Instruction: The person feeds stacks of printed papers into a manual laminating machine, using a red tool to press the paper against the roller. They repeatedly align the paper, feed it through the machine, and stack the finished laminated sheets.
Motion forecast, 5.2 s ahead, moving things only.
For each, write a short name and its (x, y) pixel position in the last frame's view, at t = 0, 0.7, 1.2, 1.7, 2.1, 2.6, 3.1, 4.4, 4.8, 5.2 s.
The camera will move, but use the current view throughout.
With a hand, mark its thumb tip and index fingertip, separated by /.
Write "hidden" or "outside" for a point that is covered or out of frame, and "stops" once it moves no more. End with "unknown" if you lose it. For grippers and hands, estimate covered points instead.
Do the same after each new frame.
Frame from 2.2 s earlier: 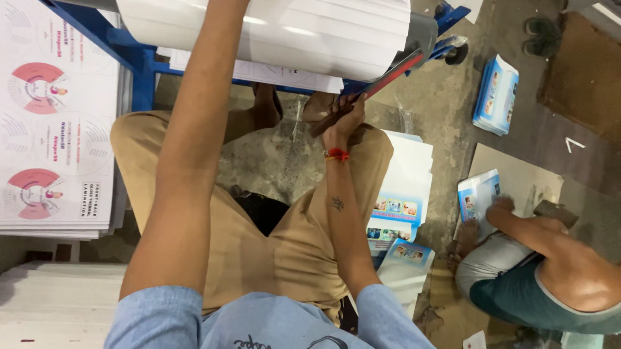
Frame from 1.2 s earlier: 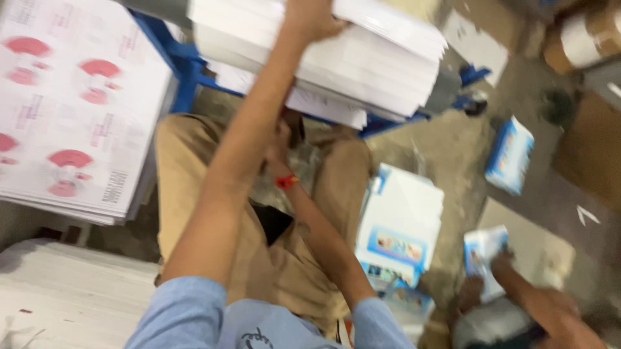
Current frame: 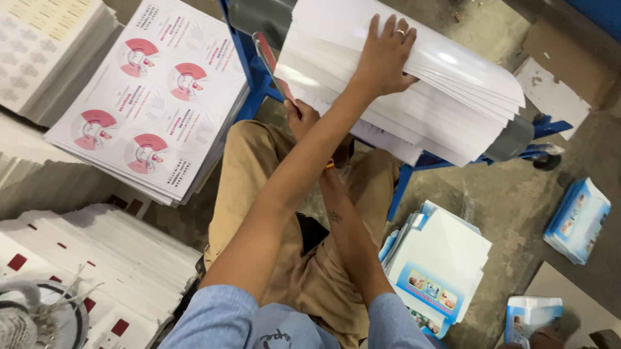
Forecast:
red-bladed knife tool: (276, 74) (318, 297) (323, 306) stops
bundle of laminated pink-printed sheets: (398, 82) (397, 92) (397, 99) (410, 107) (397, 108) (358, 117) (324, 140) (337, 153) (327, 144) (360, 69)
right hand: (287, 103)/(290, 112) (329, 312)/(321, 303) (482, 215)/(479, 200) (558, 181)/(499, 164) (507, 149)/(489, 146) (445, 187)/(423, 174) (277, 256)/(277, 247) (459, 173)/(444, 167) (449, 160)/(447, 147) outside

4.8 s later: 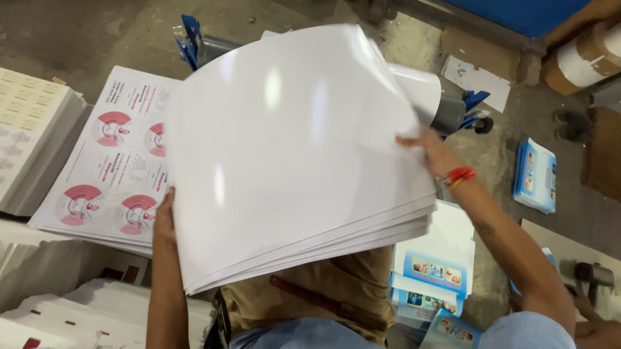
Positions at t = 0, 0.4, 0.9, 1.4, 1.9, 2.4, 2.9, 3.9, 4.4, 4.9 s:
bundle of laminated pink-printed sheets: (296, 160) (298, 86) (336, 114) (328, 132) (322, 111) (394, 120) (356, 141) (357, 137) (355, 129) (359, 176)
left hand: (173, 186)/(187, 182) (194, 160)/(178, 136) (347, 169)/(352, 166) (333, 218)/(330, 216) (299, 180)/(298, 172) (401, 96)/(363, 44) (300, 47)/(265, 21) (276, 45)/(261, 37) (184, 116)/(170, 93) (84, 64)/(115, 76)
right hand: (399, 140)/(395, 132) (514, 75)/(544, 45) (363, 204)/(326, 161) (351, 72)/(343, 28) (408, 36)/(412, 1) (437, 172)/(435, 162) (416, 227)/(411, 213) (419, 214)/(411, 208) (527, 180)/(540, 166) outside

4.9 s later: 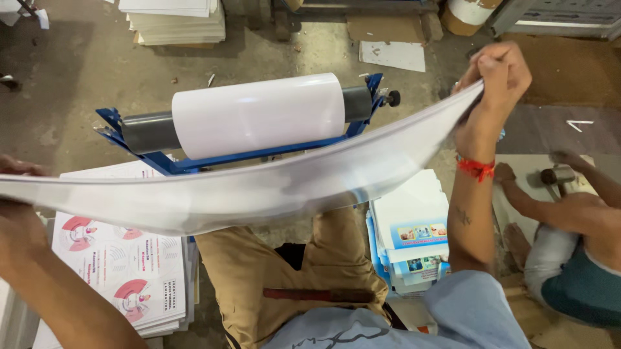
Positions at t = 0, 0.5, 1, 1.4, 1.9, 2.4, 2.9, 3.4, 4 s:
bundle of laminated pink-printed sheets: (257, 189) (249, 161) (286, 168) (264, 139) (275, 140) (262, 132) (76, 235) (116, 246) (130, 239)
left hand: outside/(20, 178) outside/(19, 167) (28, 196)/(71, 179) (142, 211)/(173, 203) (183, 217)/(174, 219) (190, 247)/(186, 239) (140, 291)/(132, 289) (156, 288)/(150, 294) (163, 286)/(156, 311)
right hand: (488, 57)/(478, 68) (468, 35)/(458, 49) (486, 105)/(462, 114) (419, 170)/(398, 176) (382, 191)/(382, 184) (390, 185)/(392, 168) (115, 186)/(85, 165) (274, 202)/(273, 201) (332, 202)/(333, 202)

